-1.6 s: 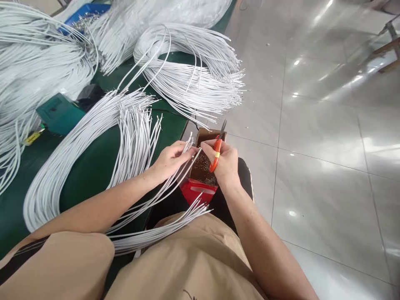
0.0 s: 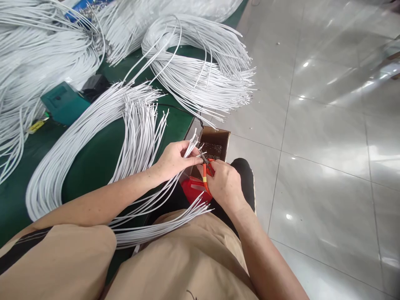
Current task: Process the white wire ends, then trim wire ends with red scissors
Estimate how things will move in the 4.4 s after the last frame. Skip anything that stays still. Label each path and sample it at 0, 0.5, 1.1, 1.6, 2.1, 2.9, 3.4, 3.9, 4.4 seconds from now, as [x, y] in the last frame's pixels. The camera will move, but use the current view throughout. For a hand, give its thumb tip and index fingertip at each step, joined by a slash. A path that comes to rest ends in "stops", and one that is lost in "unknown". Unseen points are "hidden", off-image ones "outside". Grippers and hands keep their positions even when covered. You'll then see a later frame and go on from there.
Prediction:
red scissors: [206, 167] [209, 167] [225, 169] [225, 161] [220, 172] [241, 177] [173, 196] [149, 146] [114, 152]
large looped bundle of white wires: [88, 125] [88, 125] [88, 125] [88, 125] [88, 125] [84, 152] [75, 157] [95, 159] [96, 154]
left hand: [204, 160]/[197, 157] [202, 159]/[200, 156] [201, 157]/[202, 156] [204, 161]/[203, 160] [204, 158]/[194, 154] [137, 136]/[119, 124] [141, 165]/[119, 140] [57, 211]/[43, 193] [61, 237]/[49, 224]
right hand: [204, 168]/[213, 177] [207, 168]/[216, 177] [209, 162]/[211, 165] [208, 157]/[209, 160] [208, 163]/[211, 173] [233, 171]/[232, 162] [169, 198]/[173, 196] [140, 146]/[161, 147] [116, 148]/[113, 146]

